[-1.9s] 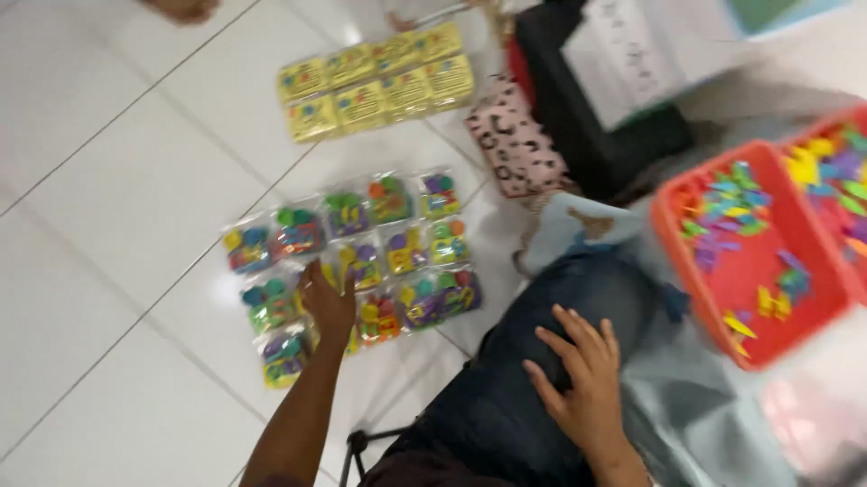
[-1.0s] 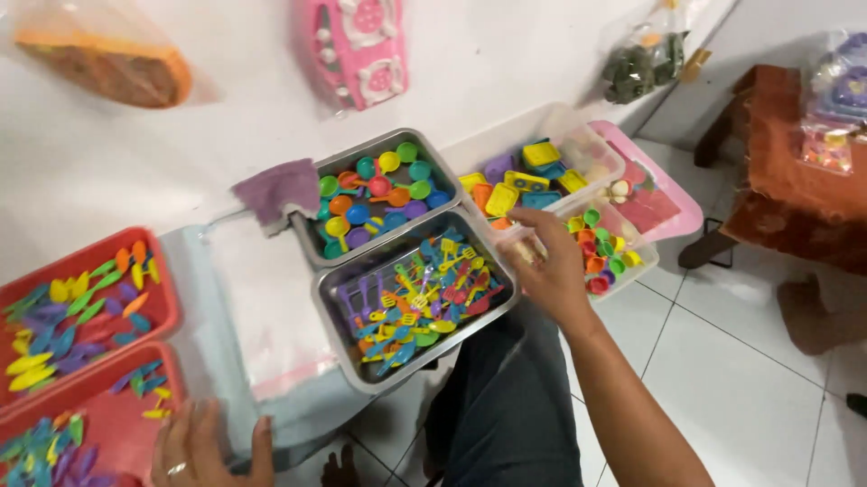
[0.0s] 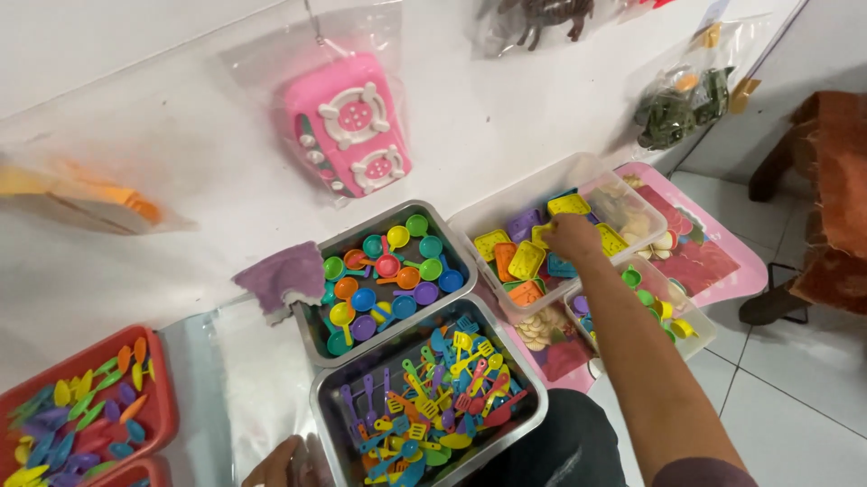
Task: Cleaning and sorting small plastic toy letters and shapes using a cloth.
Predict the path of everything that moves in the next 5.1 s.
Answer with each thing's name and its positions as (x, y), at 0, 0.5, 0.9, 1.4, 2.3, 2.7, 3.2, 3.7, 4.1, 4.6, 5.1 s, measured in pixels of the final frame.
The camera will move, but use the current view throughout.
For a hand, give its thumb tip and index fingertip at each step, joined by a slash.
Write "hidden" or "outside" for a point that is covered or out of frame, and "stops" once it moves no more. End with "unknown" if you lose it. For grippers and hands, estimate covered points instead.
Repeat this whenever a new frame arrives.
yellow toy stove with blue burners: (542, 235) (337, 441) (224, 434) (204, 463) (242, 466) (249, 477) (248, 459) (251, 475) outside outside outside
purple and white cloth: (283, 277) (283, 277) (290, 301) (300, 292) (276, 446) (299, 423) (298, 437) (288, 451) (287, 454) (280, 438) (269, 458)
left hand: (306, 464)/(293, 444) outside/(290, 400) (177, 424)/(215, 386) (147, 449)/(196, 403) (205, 463)/(251, 399) (213, 471)/(266, 405) (236, 472)/(278, 409) outside/(308, 448) (229, 479)/(296, 482) (283, 453)/(322, 457) (230, 437)/(296, 402)
right hand: (547, 237)/(555, 234) (387, 399)/(361, 385) (315, 329)/(295, 283) (303, 293)/(306, 281) (322, 456)/(283, 434) (332, 453)/(301, 420) (333, 458)/(306, 429) (320, 468)/(292, 445) (331, 472)/(300, 438) (329, 483)/(283, 465) outside/(267, 465)

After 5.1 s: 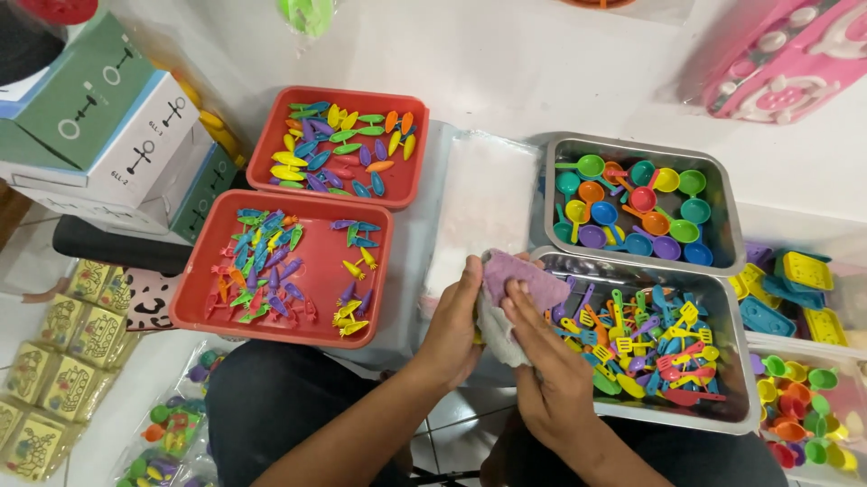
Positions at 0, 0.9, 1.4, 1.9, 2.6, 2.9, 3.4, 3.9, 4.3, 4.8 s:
yellow toy stove with blue burners: (480, 335) (472, 272) (466, 271) (462, 268) (456, 264) (477, 260) (483, 258) (458, 263) (486, 315) (482, 321)
purple and white cloth: (516, 300) (487, 318) (476, 319) (516, 302) (478, 283) (498, 286) (509, 280) (476, 295) (511, 284) (516, 291)
left hand: (469, 261)/(525, 268) (436, 252)/(473, 234) (410, 259)/(480, 232) (476, 278)/(531, 267) (430, 243)/(477, 225) (456, 259)/(495, 253) (465, 253)/(508, 240) (421, 232)/(468, 218) (477, 258)/(523, 268) (465, 258)/(492, 302)
right hand: (517, 361)/(500, 306) (484, 376)/(465, 338) (481, 391)/(466, 366) (512, 366)/(500, 330) (511, 334)/(512, 311) (501, 351)/(495, 287) (516, 348)/(502, 275) (500, 364)/(475, 297) (534, 344)/(512, 274) (536, 343)/(501, 284)

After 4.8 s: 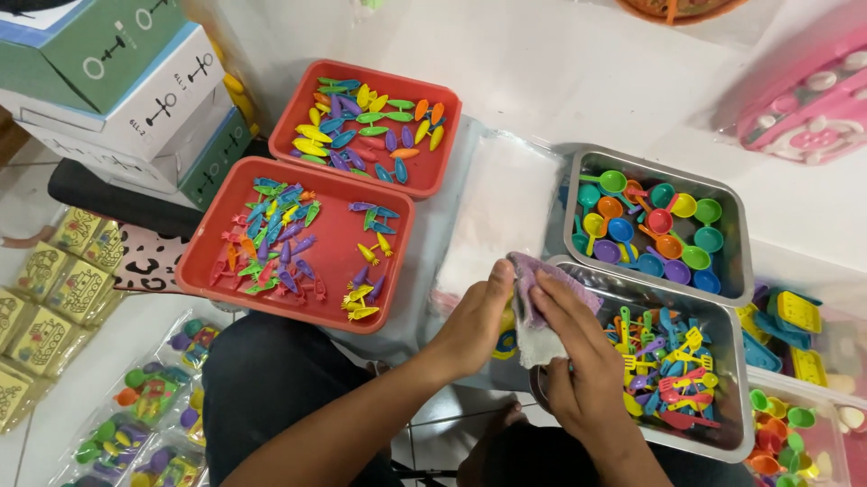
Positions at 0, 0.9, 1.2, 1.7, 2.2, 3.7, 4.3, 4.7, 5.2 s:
yellow toy stove with blue burners: (505, 333) (501, 285) (499, 270) (511, 314) (504, 273) (536, 293) (527, 288) (538, 302) (538, 286)
purple and white cloth: (545, 306) (528, 299) (520, 304) (541, 295) (521, 324) (577, 312) (559, 314) (612, 306) (551, 328)
left hand: (498, 266)/(515, 314) (471, 268)/(545, 263) (465, 260)/(535, 247) (495, 267)/(541, 266) (484, 253)/(517, 255) (509, 277)/(550, 260) (521, 274)/(538, 274) (532, 284)/(547, 291) (515, 273)/(549, 281)
right hand: (558, 362)/(531, 297) (514, 368)/(503, 306) (513, 377)/(505, 327) (513, 345)/(521, 295) (529, 377)/(519, 320) (586, 344)/(589, 295) (565, 348)/(565, 307) (640, 297)/(632, 286) (551, 354)/(548, 300)

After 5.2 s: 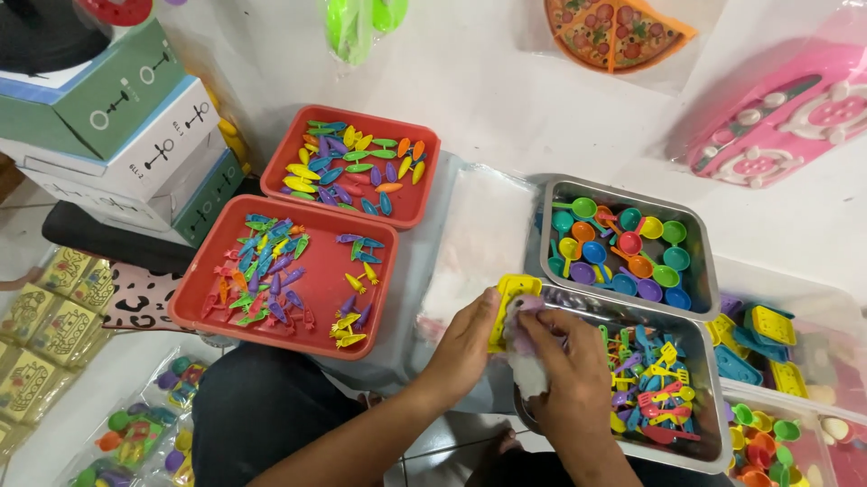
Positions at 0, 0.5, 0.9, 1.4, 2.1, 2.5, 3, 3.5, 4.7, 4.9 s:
yellow toy stove with blue burners: (513, 306) (517, 314) (541, 311) (526, 304) (531, 313) (508, 311) (513, 332) (505, 313) (509, 305) (512, 301)
purple and white cloth: (528, 345) (537, 352) (538, 365) (521, 365) (554, 359) (548, 357) (539, 345) (571, 350) (513, 363) (514, 364)
left hand: (491, 295)/(525, 301) (492, 304)/(527, 318) (513, 321)/(543, 325) (497, 303)/(528, 316) (517, 322)/(544, 300) (491, 298)/(519, 281) (509, 314)/(534, 323) (485, 285)/(510, 307) (484, 298)/(506, 311) (482, 292)/(507, 303)
right hand: (531, 370)/(524, 319) (531, 369)/(528, 325) (530, 359)/(530, 327) (510, 373)/(504, 340) (556, 337)/(548, 326) (544, 356)/(537, 323) (532, 362)/(528, 314) (573, 345)/(576, 319) (518, 384)/(503, 340) (509, 378)/(500, 337)

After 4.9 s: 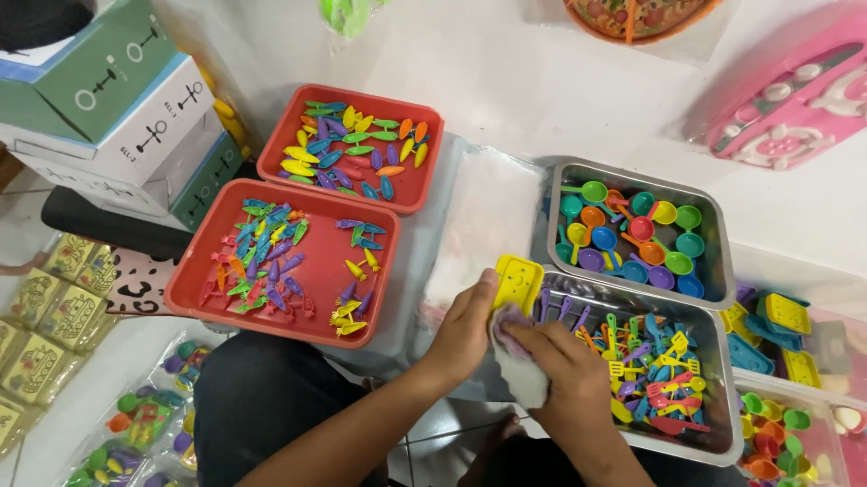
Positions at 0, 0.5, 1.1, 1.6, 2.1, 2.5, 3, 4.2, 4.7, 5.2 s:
yellow toy stove with blue burners: (516, 288) (516, 288) (518, 291) (518, 293) (533, 297) (543, 297) (524, 310) (537, 298) (512, 288) (535, 291)
purple and white cloth: (518, 354) (542, 349) (522, 372) (525, 369) (544, 343) (537, 363) (564, 348) (545, 361) (551, 355) (542, 343)
left hand: (485, 279)/(511, 290) (486, 285)/(499, 277) (495, 287)/(529, 263) (493, 286)/(532, 267) (509, 292)/(550, 286) (514, 299)/(549, 284) (503, 295)/(524, 288) (509, 304)/(545, 302) (481, 288)/(497, 275) (506, 299)/(527, 292)
right hand: (512, 369)/(504, 327) (532, 366)/(521, 318) (508, 372)/(498, 336) (508, 384)/(499, 343) (537, 347)/(536, 310) (526, 360)/(521, 327) (552, 350)/(558, 314) (540, 367)/(536, 322) (532, 362)/(533, 324) (534, 347)/(533, 305)

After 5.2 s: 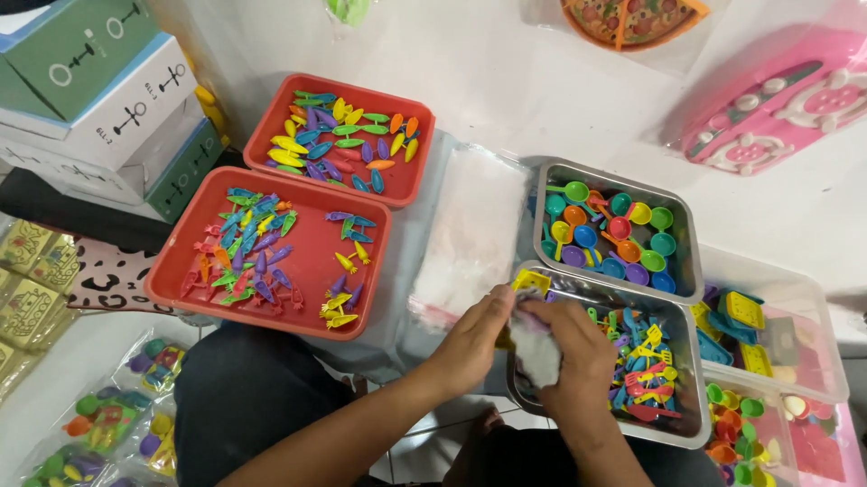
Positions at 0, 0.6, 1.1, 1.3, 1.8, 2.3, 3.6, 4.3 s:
yellow toy stove with blue burners: (527, 291) (526, 314) (532, 304) (535, 304) (519, 304) (509, 291) (512, 312) (499, 304)
purple and white cloth: (534, 341) (562, 346) (523, 365) (524, 366) (538, 347) (521, 360) (555, 343) (525, 344)
left hand: (500, 298)/(518, 292) (514, 303)/(539, 317) (504, 299)/(534, 314) (505, 299)/(512, 336) (499, 291)/(527, 310) (479, 277)/(508, 289) (524, 309)/(523, 302) (503, 299)/(527, 274)
right hand: (525, 345)/(526, 304) (543, 343)/(551, 315) (511, 366)/(507, 332) (516, 368)/(510, 330) (527, 350)/(526, 316) (513, 364)/(509, 330) (537, 342)/(546, 309) (520, 348)/(515, 307)

